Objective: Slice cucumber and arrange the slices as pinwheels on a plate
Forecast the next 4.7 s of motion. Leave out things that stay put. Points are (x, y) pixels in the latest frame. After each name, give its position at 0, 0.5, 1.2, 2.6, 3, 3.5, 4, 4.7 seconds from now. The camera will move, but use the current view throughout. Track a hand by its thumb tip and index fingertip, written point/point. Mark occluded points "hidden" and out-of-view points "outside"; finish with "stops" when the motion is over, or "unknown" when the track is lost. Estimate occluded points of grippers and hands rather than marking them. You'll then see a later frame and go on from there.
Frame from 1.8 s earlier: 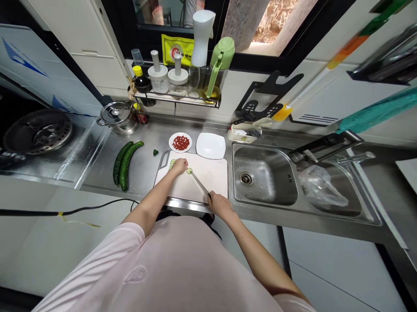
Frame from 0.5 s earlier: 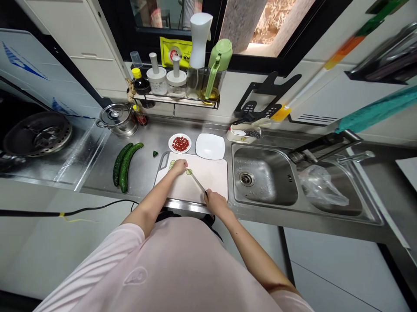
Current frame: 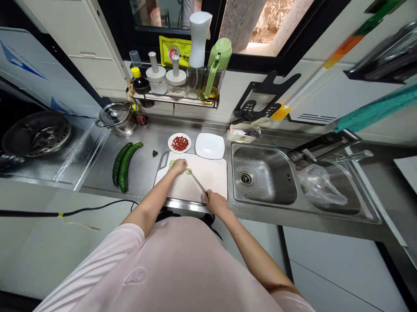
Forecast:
cleaver with black handle: (200, 185) (201, 187) (202, 190) (222, 183) (224, 180) (222, 177) stops
thin cucumber slice: (188, 172) (188, 172) (189, 172) (166, 178) hidden hidden hidden hidden
left hand: (186, 169)/(187, 167) (186, 169)/(187, 167) (188, 173)/(190, 170) (167, 180)/(168, 178) (173, 177)/(175, 174) (190, 164)/(190, 160) (199, 155)/(197, 153) (193, 160)/(190, 160)
right hand: (206, 195)/(208, 196) (209, 199)/(211, 200) (210, 201)/(212, 202) (224, 191)/(224, 195) (225, 190)/(232, 186) (224, 181)/(230, 180) (221, 156)/(222, 157) (220, 162)/(223, 161)

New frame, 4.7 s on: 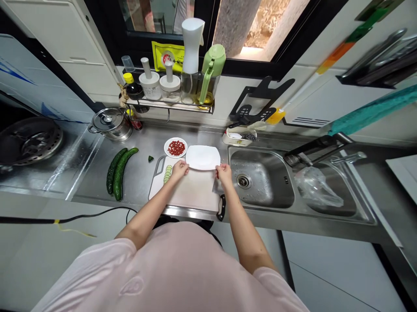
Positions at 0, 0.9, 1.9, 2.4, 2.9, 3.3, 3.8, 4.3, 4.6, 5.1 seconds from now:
white square plate: (203, 158) (192, 180) (191, 183) stops
thin cucumber slice: hidden hidden hidden (164, 189) (164, 187) (177, 178) (187, 177) (189, 178) (190, 176) (190, 173)
left hand: (189, 165)/(187, 166) (179, 190)/(176, 190) (170, 190)/(168, 191) (166, 189)/(162, 187) (165, 187)/(164, 187) (176, 180)/(175, 177) (187, 179)/(185, 175) (188, 174)/(188, 173) (190, 175)/(188, 170) (191, 176)/(189, 168)
right hand: (217, 167)/(220, 166) (205, 192)/(208, 192) (207, 194)/(210, 190) (209, 194)/(211, 190) (208, 195)/(209, 190) (201, 186)/(200, 184) (190, 178)/(188, 178) (192, 178)/(190, 180) stops

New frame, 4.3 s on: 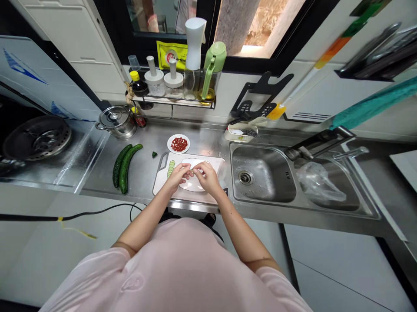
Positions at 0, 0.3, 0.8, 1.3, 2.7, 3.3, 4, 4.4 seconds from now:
thin cucumber slice: (192, 170) (193, 169) (193, 166) (194, 164) stops
left hand: (191, 166)/(191, 166) (193, 168)/(191, 163) (194, 169)/(192, 162) (194, 167)/(193, 161) stops

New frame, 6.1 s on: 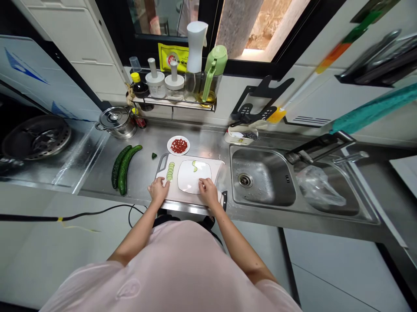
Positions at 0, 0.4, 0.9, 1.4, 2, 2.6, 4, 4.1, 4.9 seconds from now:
thin cucumber slice: (169, 179) (169, 179) (168, 178) (184, 174) (191, 173) (194, 172) (192, 167) (192, 167) (195, 169)
left hand: (168, 182)/(165, 180) (169, 180)/(166, 180) (170, 179)/(167, 179) (183, 173)/(181, 170) (191, 175)/(189, 172) (188, 170)/(190, 170) (194, 173)/(190, 161) (194, 172)/(191, 161) (194, 168)/(192, 165)
right hand: (201, 183)/(198, 180) (202, 185)/(199, 182) (201, 187)/(199, 184) (198, 176)/(196, 173) (193, 172)/(192, 174) (198, 169)/(197, 171) (197, 172)/(196, 175) (196, 171)/(196, 174) (198, 166)/(198, 167)

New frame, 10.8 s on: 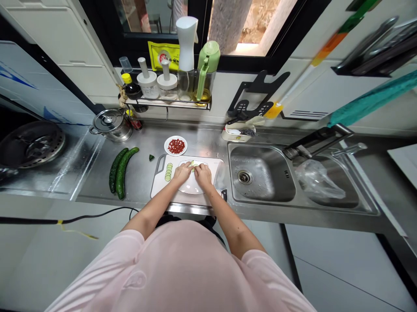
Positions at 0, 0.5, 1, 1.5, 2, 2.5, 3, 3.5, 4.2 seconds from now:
thin cucumber slice: hidden hidden hidden (168, 178) (168, 178) (168, 178) (166, 178) (181, 174) (192, 174)
left hand: (191, 170)/(195, 168) (191, 170)/(194, 169) (191, 169)/(193, 169) (188, 167)/(191, 164) (169, 178)/(169, 174) (166, 180)/(164, 178) (167, 180)/(165, 179) (179, 173)/(177, 170) (188, 173)/(187, 175)
right hand: (196, 169)/(195, 169) (198, 169)/(197, 168) (197, 171)/(196, 170) (200, 175)/(198, 173) (201, 180)/(199, 177) (204, 182)/(201, 179) (205, 183)/(202, 179) (200, 176)/(198, 173) (195, 173)/(194, 174)

